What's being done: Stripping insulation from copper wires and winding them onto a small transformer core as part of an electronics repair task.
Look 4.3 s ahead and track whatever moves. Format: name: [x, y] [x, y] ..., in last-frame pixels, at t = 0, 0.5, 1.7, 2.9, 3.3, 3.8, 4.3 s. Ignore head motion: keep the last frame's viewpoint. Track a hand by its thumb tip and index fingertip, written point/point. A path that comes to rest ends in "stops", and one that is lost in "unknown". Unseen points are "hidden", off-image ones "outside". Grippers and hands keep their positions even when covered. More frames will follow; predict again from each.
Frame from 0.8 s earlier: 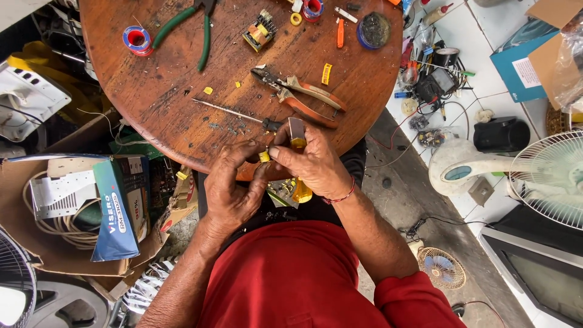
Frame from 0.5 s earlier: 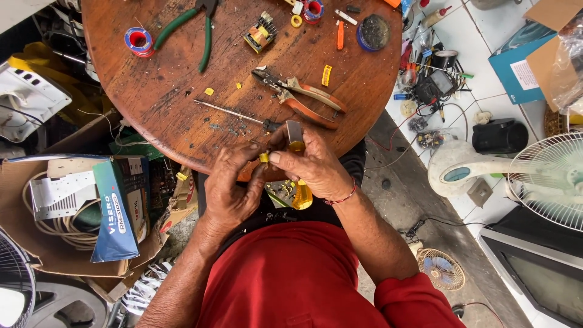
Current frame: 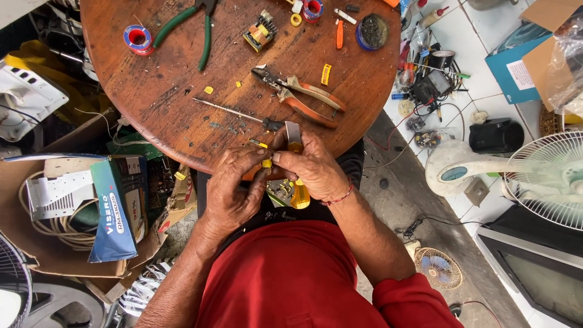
small yellow-taped transformer core: [267, 163] [266, 163] [250, 137] [261, 147] [269, 148] [268, 153] [253, 145]
yellow utility knife: [297, 162] [296, 168] [361, 70] [294, 154] [305, 154] [295, 168] hidden
left hand: [266, 168]/[265, 153] [268, 171]/[265, 154] [249, 146]/[241, 130] [262, 153]/[253, 136] [266, 159]/[246, 133] [271, 165]/[240, 135] [254, 152]/[239, 129]
right hand: [269, 158]/[271, 149] [274, 157]/[279, 149] [346, 75]/[349, 72] [277, 145]/[272, 145] [280, 148]/[279, 147] [271, 154]/[265, 154] [273, 152]/[270, 147]

